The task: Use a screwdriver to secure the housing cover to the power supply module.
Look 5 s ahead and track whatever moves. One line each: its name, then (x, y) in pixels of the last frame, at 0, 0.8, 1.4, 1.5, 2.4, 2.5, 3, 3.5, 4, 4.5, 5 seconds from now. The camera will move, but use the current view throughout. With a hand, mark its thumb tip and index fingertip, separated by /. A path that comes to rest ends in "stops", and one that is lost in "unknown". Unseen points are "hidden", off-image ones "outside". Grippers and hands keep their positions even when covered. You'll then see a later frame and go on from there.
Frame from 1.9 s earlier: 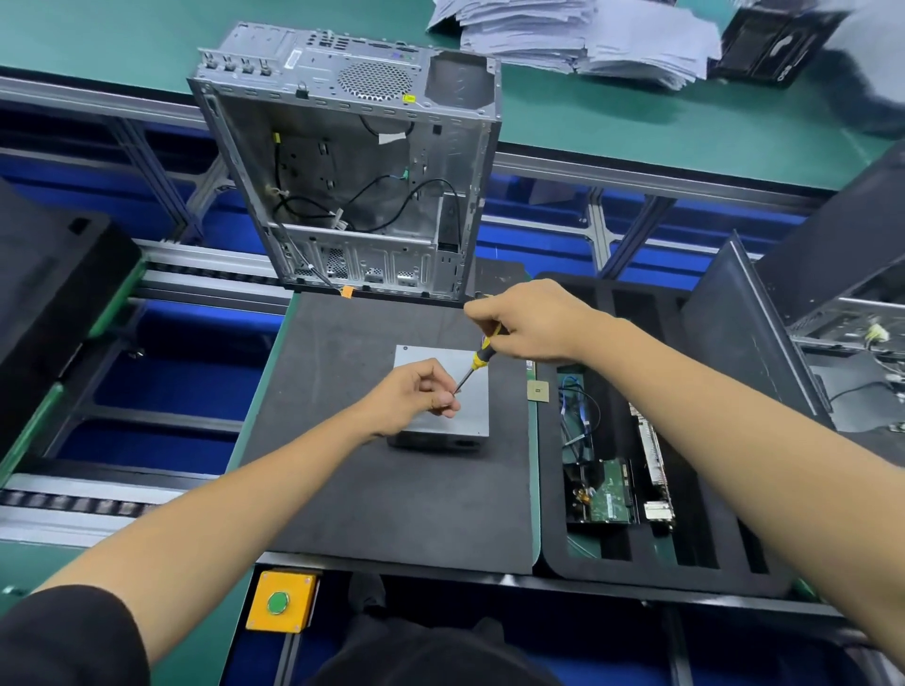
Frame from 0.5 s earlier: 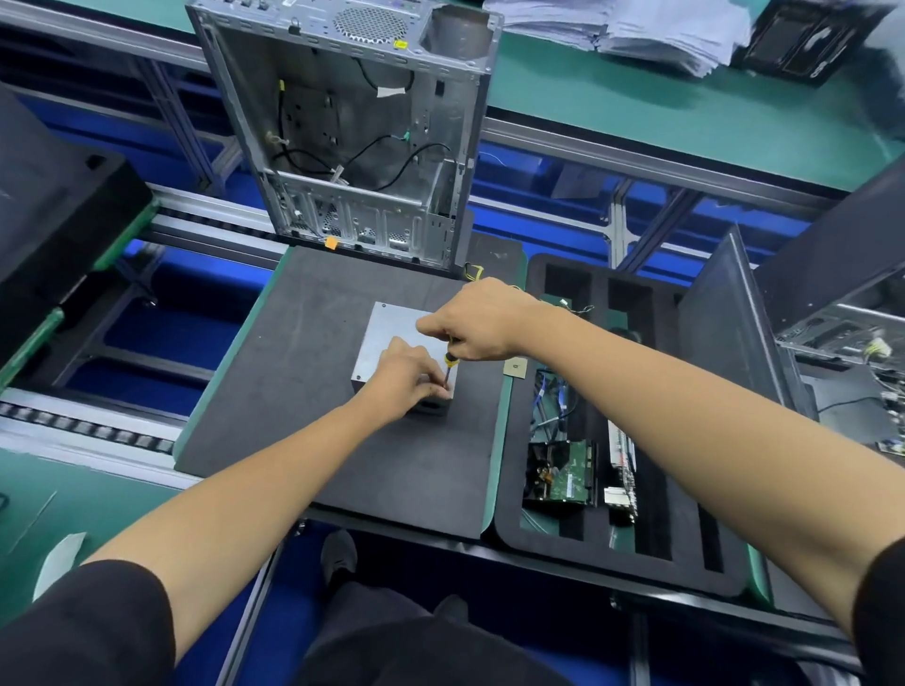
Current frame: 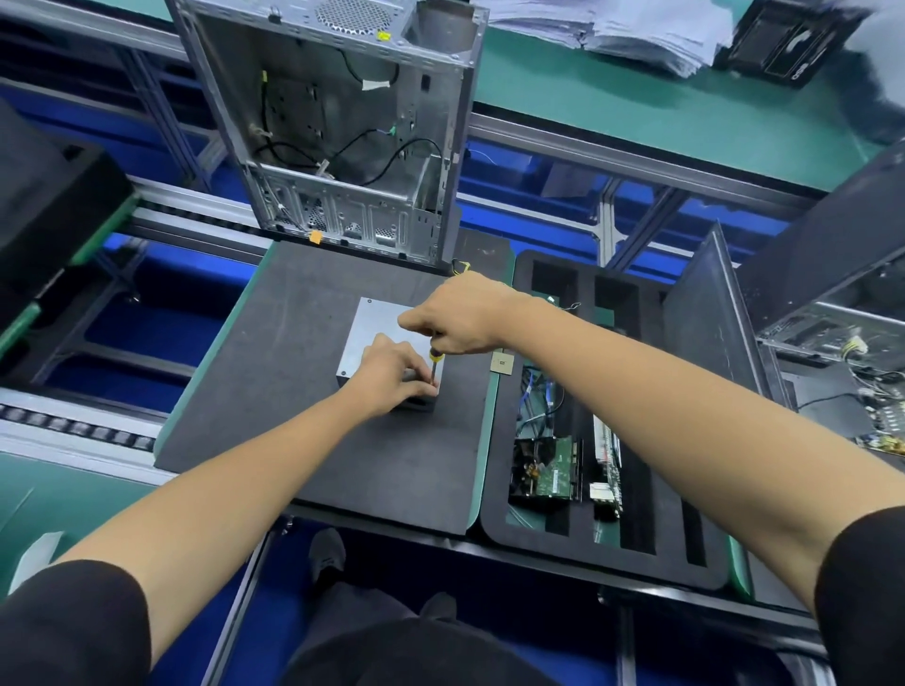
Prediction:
yellow and black screwdriver: (437, 351) (433, 354) (439, 336) (440, 336) (446, 335) (445, 335) (441, 339) (435, 358) stops
left hand: (436, 394)/(430, 389) (433, 394)/(425, 390) (421, 376)/(416, 371) (422, 377)/(419, 371) (419, 376)/(420, 375) (420, 379)/(420, 377) (422, 380)/(420, 380) (428, 396)/(422, 393) (427, 396)/(421, 391) (426, 396)/(421, 392) (431, 386)/(431, 386)
right hand: (439, 336)/(439, 326) (438, 339)/(436, 329) (442, 322)/(444, 311) (444, 322)/(444, 312) (453, 315)/(458, 307) (452, 315)/(456, 307) (448, 319)/(449, 312) (441, 342)/(440, 333) (434, 343)/(433, 334) (425, 344)/(425, 327) (433, 337)/(438, 323)

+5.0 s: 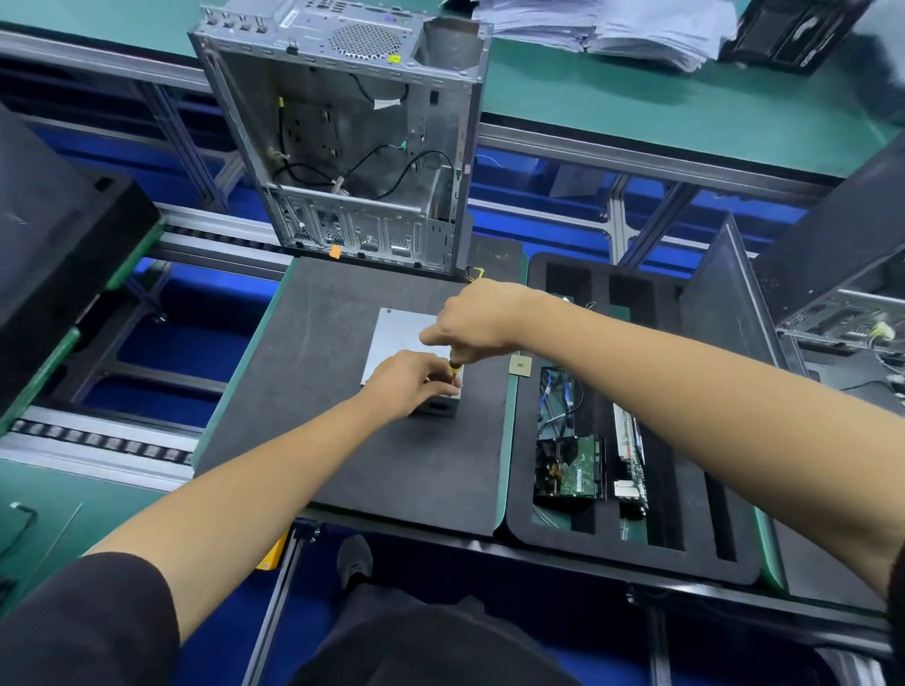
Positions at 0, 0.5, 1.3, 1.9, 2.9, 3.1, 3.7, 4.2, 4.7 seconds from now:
left hand: (453, 390)/(454, 390) (457, 391)/(461, 382) (453, 391)/(465, 383) (471, 386)/(455, 369) (464, 380)/(461, 366) (457, 374)/(465, 362) (463, 385)/(460, 359) (461, 378)/(447, 359) (456, 369)/(458, 355)

